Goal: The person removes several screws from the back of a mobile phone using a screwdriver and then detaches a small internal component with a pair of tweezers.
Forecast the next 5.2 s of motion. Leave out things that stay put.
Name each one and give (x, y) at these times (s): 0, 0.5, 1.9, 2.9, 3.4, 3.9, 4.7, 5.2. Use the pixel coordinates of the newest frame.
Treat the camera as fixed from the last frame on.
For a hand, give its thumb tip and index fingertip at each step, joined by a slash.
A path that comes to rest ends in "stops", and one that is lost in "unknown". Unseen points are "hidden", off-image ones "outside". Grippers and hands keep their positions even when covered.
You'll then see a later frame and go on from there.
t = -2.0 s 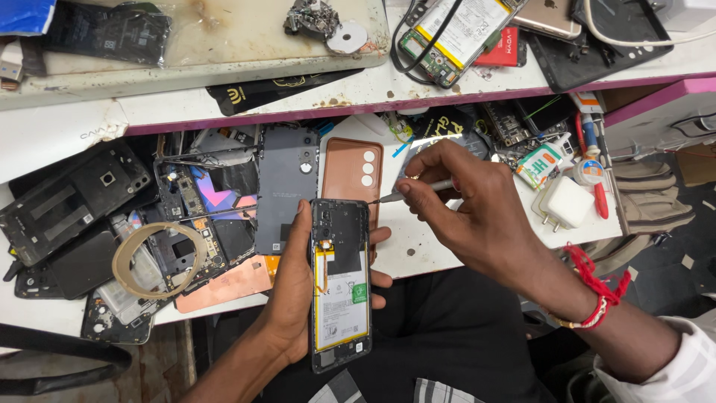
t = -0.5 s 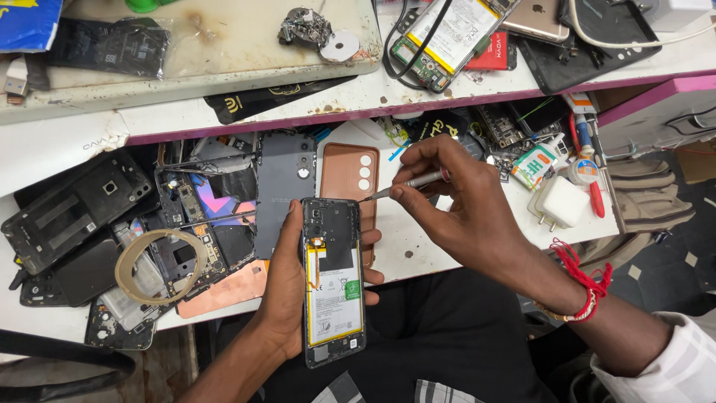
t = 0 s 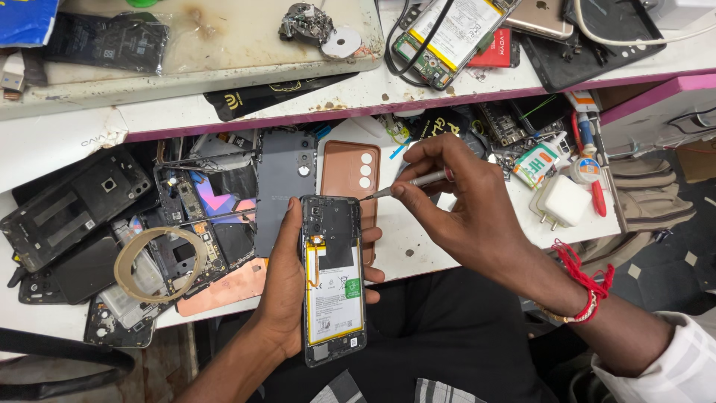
right hand: (396, 189)/(407, 161) (399, 186)/(409, 161) (396, 191)/(410, 159) (399, 185)/(411, 165) (395, 198)/(395, 171) (394, 191)/(405, 164) stops

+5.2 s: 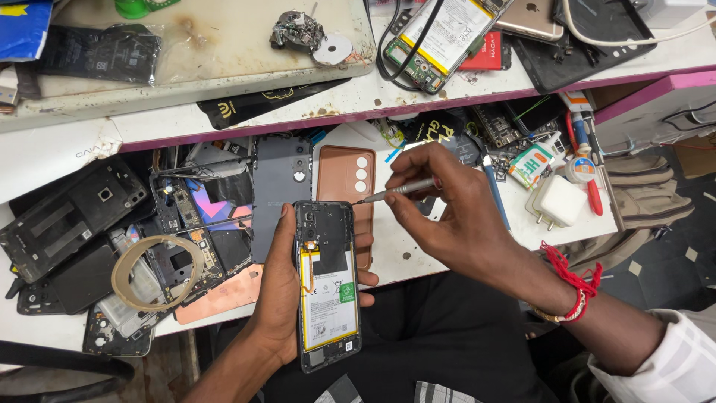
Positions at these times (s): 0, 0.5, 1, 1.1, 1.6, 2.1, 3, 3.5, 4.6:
opened smartphone with exposed battery: (328, 285) (326, 284) (328, 285) (329, 286) (328, 286) (337, 293) (338, 291) (333, 286) (351, 293)
silver precision screwdriver with red cap: (397, 191) (396, 188) (399, 188) (399, 189) (418, 200) (414, 217) (407, 247) (419, 207) (403, 214)
left hand: (279, 209)/(360, 226) (279, 208)/(358, 226) (283, 210)/(362, 232) (282, 211)/(357, 227) (286, 211)/(357, 227) (288, 217)/(372, 232) (306, 226)/(364, 233) (279, 212)/(366, 220) (317, 228)/(376, 237)
right hand: (388, 197)/(396, 169) (386, 197)/(400, 173) (390, 194)/(405, 169) (391, 193)/(401, 171) (417, 179)/(413, 166) (371, 225)/(365, 212) (370, 217)/(372, 210) (436, 132)/(418, 172) (393, 210)/(406, 193)

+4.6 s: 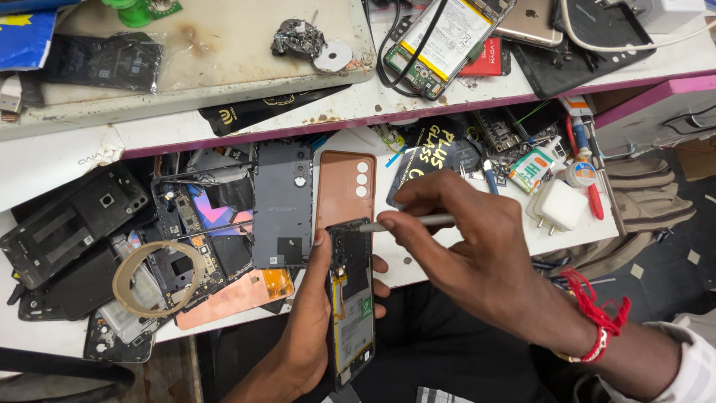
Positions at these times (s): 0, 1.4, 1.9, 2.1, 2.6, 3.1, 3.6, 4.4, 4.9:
opened smartphone with exposed battery: (350, 302) (346, 305) (345, 305) (347, 305) (345, 305) (338, 297) (333, 295) (335, 298) (339, 301)
silver precision screwdriver with red cap: (401, 224) (392, 218) (392, 218) (392, 218) (395, 216) (393, 214) (387, 222) (376, 243) (374, 254)
left hand: (316, 237)/(374, 245) (308, 231)/(372, 248) (303, 230)/(375, 245) (305, 230)/(375, 247) (300, 230)/(374, 244) (282, 226)/(367, 239) (278, 226)/(361, 234) (286, 228)/(367, 235) (291, 233)/(370, 240)
right hand: (391, 220)/(404, 203) (386, 227)/(389, 191) (387, 225)/(393, 192) (387, 225)/(394, 192) (389, 224)/(395, 190) (384, 221)/(387, 189) (378, 229)/(374, 193) (375, 246)/(377, 212) (364, 261)/(367, 223)

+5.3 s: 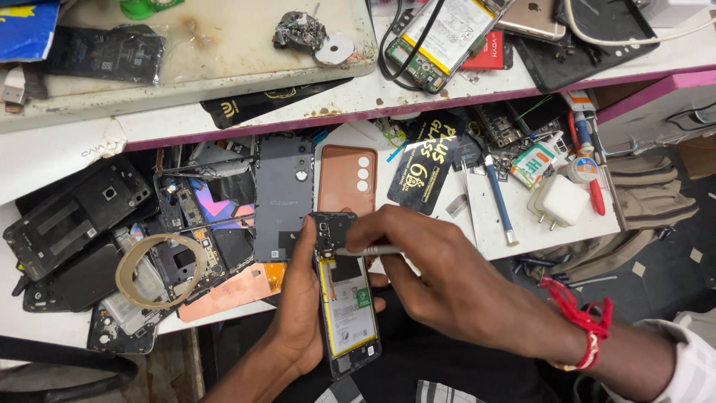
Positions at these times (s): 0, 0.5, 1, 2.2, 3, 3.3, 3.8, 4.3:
opened smartphone with exposed battery: (347, 293) (343, 293) (342, 292) (334, 287) (347, 294) (354, 299) stops
silver precision screwdriver with red cap: (378, 250) (379, 237) (375, 238) (393, 197) (384, 221) (392, 232) (388, 219) (381, 220)
left hand: (302, 221)/(372, 241) (299, 219)/(373, 240) (298, 223)/(366, 243) (282, 218)/(355, 215) (299, 226)/(371, 235) (318, 231)/(381, 248) (315, 229)/(378, 233) (312, 230)/(380, 241)
right hand: (376, 254)/(354, 237) (372, 243)/(371, 198) (371, 249)/(368, 206) (395, 197)/(402, 191) (379, 227)/(394, 216) (375, 234)/(396, 226) (370, 217)/(388, 207) (372, 232)/(382, 203)

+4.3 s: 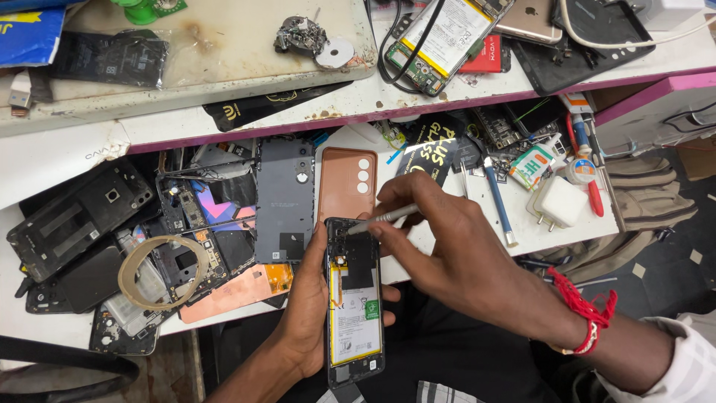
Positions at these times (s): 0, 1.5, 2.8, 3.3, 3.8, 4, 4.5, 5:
opened smartphone with exposed battery: (355, 301) (354, 297) (350, 297) (353, 295) (346, 272) (341, 273) (339, 268) (342, 273)
silver precision screwdriver with red cap: (383, 219) (387, 218) (388, 216) (437, 250) (411, 217) (404, 217) (399, 212) (395, 215)
left hand: (313, 229)/(381, 240) (314, 224)/(385, 236) (309, 223)/(380, 235) (316, 222)/(382, 233) (355, 227)/(335, 227) (370, 235)/(333, 218) (375, 237)/(326, 208) (379, 244)/(324, 208)
right hand: (373, 231)/(384, 202) (379, 229)/(396, 203) (376, 228)/(392, 198) (395, 197)/(384, 190) (378, 212)/(379, 216) (373, 214)/(363, 194) (404, 232)/(350, 201) (413, 235)/(351, 208)

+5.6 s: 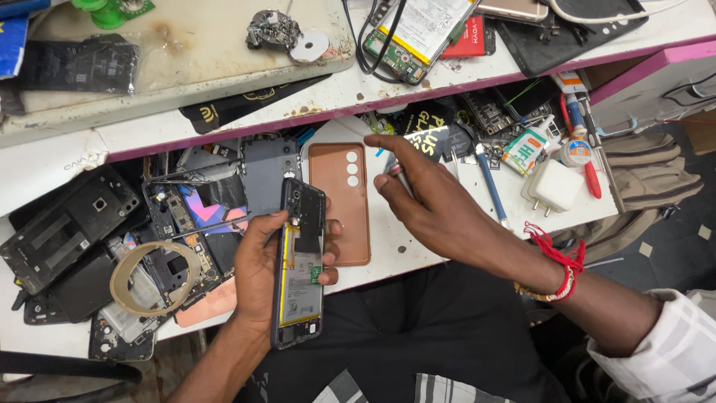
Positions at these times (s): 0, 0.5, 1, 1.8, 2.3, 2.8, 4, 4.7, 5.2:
opened smartphone with exposed battery: (300, 264) (321, 277) (332, 289) (342, 281) (342, 282) (317, 276) (321, 281) (332, 289) (332, 290)
silver precision screwdriver with red cap: (405, 185) (398, 207) (395, 222) (391, 241) (390, 232) (396, 192) (401, 250) hidden hidden
metal tweezers: (456, 170) (456, 170) (456, 170) (456, 170) (456, 170) (456, 170) (341, 214) (320, 221) (323, 221)
left hand: (276, 212)/(327, 205) (278, 230)/(357, 210) (329, 243)/(367, 242) (376, 283)/(334, 208) (370, 290)/(342, 215) (323, 244)/(338, 226) (265, 210)/(357, 212) (282, 217)/(367, 221) (281, 216)/(367, 218)
right hand: (378, 179)/(368, 138) (365, 206)/(365, 198) (352, 233)/(351, 221) (356, 252)/(355, 249) (353, 250)/(358, 245) (389, 206)/(391, 179) (358, 223)/(338, 207) (357, 241)/(327, 214) (360, 240)/(329, 212)

